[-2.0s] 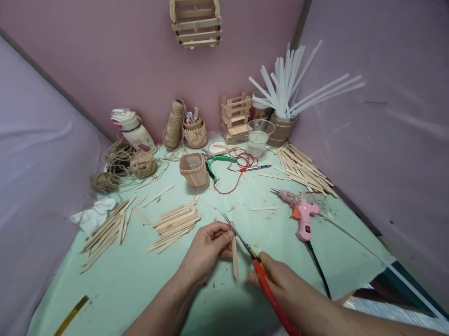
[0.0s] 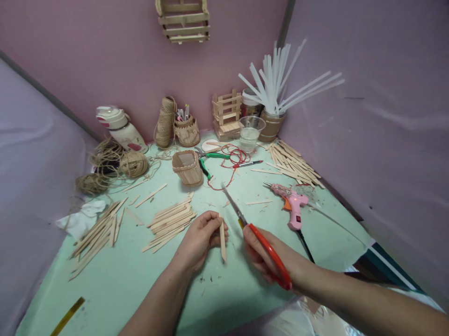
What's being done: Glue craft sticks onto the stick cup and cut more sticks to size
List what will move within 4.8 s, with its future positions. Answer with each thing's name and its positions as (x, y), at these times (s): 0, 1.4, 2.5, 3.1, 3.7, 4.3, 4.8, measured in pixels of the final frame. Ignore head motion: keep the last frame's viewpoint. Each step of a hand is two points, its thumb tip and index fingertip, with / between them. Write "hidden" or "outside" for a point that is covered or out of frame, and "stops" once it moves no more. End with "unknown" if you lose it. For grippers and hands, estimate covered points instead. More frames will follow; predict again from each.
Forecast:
red and yellow scissors: (251, 230) (251, 186) (262, 240) (258, 258) stops
wooden craft stick: hidden hidden (219, 234) (230, 249) (233, 253) (235, 254) (236, 257)
left hand: (227, 216)/(223, 223) (141, 212)/(146, 202) (229, 213)/(227, 220) (234, 222)/(233, 226) (236, 225)/(232, 230) (238, 225)/(234, 232) (239, 226)/(236, 234)
right hand: (241, 222)/(250, 246) (241, 185)/(247, 203) (256, 243)/(259, 258) (246, 274)/(258, 278) (245, 275)/(257, 274) (245, 269)/(258, 274) (246, 267)/(261, 277)

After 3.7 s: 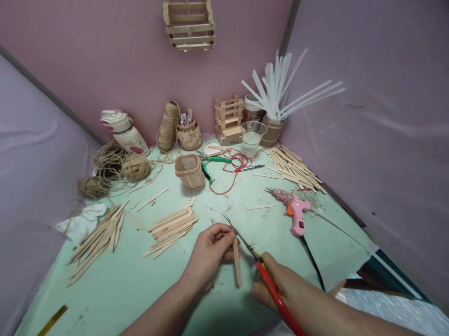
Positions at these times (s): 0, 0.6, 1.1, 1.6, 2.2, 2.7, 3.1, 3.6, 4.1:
red and yellow scissors: (260, 265) (260, 263) (262, 265) (259, 262) (258, 258) (294, 240) (299, 241) (283, 240) (262, 226)
wooden craft stick: (237, 260) (239, 261) (240, 264) (240, 266) (240, 263) (229, 227) (227, 225) (225, 223) (223, 221)
left hand: (239, 231)/(235, 236) (242, 231)/(238, 238) (243, 232)/(240, 240) (244, 234)/(240, 243) (241, 231)/(237, 239) (245, 228)/(244, 230) (258, 209)/(260, 213) (230, 204)/(229, 202) (211, 201)/(222, 199)
right hand: (250, 283)/(261, 282) (249, 277)/(263, 282) (250, 274)/(265, 285) (249, 270)/(262, 282) (248, 265)/(264, 277) (281, 236)/(289, 255) (286, 240)/(289, 254) (273, 239)/(275, 254) (242, 235)/(252, 237)

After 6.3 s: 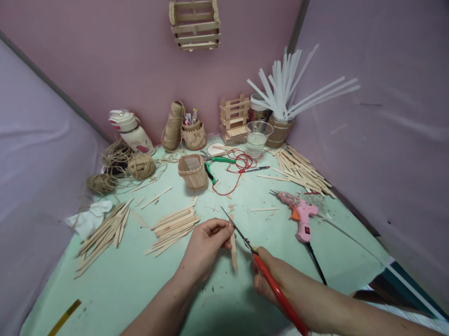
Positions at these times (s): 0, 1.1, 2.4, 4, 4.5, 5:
red and yellow scissors: (257, 259) (258, 254) (257, 252) (265, 190) (261, 194) (271, 233)
wooden craft stick: hidden hidden hidden hidden (187, 204) (234, 237)
left hand: (236, 225)/(235, 230) (242, 227)/(239, 233) (242, 228)/(239, 233) (175, 208)/(178, 207) (181, 205)/(184, 208) (236, 220)/(235, 223)
right hand: (246, 279)/(258, 280) (243, 262)/(260, 274) (239, 256)/(261, 272) (263, 186)/(257, 204) (255, 192)/(249, 207) unknown

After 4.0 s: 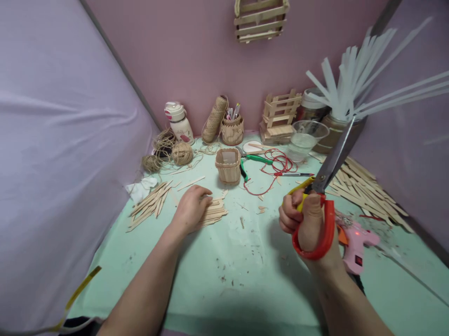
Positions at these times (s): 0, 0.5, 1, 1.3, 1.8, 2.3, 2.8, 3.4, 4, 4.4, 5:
red and yellow scissors: (316, 196) (310, 200) (313, 246) (315, 272) (305, 267) (296, 267) stops
wooden craft stick: hidden (219, 194) (263, 238) (266, 241) (267, 246) (268, 252) (272, 256) (273, 258) stops
left hand: (207, 195)/(209, 195) (213, 194)/(215, 197) (269, 221)/(266, 225) (270, 225)/(267, 228) (273, 228)/(269, 230) (272, 232)/(269, 234) (275, 233)/(271, 237) (275, 234)/(270, 239) (276, 236)/(273, 239) (278, 236)/(275, 240) (279, 238)/(274, 241)
right hand: (316, 191)/(300, 210) (305, 195)/(290, 211) unknown

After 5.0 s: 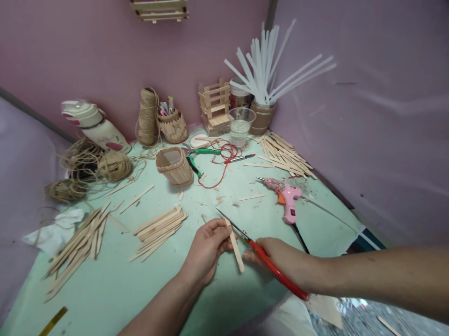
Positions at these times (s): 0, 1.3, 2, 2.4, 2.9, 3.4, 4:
red and yellow scissors: (254, 245) (326, 244) (325, 243) (318, 243) (294, 238) (282, 249) (276, 250)
wooden craft stick: (235, 247) (281, 226) (281, 233) (275, 233) (256, 236) (249, 254) (243, 257)
thin wooden sliver: (252, 197) (252, 197) (252, 197) (252, 197) (252, 197) (247, 177) (241, 149)
left hand: (235, 224)/(233, 229) (257, 192)/(258, 193) (251, 185)/(252, 185) (249, 191)/(253, 195) (218, 190)/(221, 190) (245, 198)/(245, 200) (233, 156)/(236, 157)
right hand: (239, 257)/(257, 266) (295, 244)/(307, 248) (298, 248)/(306, 253) (291, 247)/(302, 251) (272, 252)/(282, 249) (264, 271)/(275, 263) (258, 272)/(271, 265)

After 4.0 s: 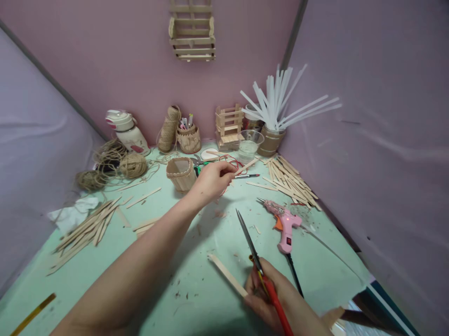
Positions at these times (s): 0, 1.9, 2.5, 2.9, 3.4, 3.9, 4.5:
red and yellow scissors: (262, 275) (231, 264) (230, 266) (233, 256) (236, 265) stops
wooden craft stick: (228, 275) (210, 251) (210, 254) (205, 246) (211, 252) (213, 253) (214, 254)
thin wooden sliver: (246, 167) (258, 190) stops
left hand: (235, 174)/(238, 174) (214, 230)/(214, 242) (214, 232)/(212, 245) (213, 227)/(216, 238) (216, 231)/(215, 245) stops
right hand: (239, 294)/(255, 291) (219, 291)/(230, 289) (219, 283)/(230, 289) (219, 267)/(232, 279) (224, 286)/(237, 286) (220, 291)/(237, 284) (221, 274)/(234, 283)

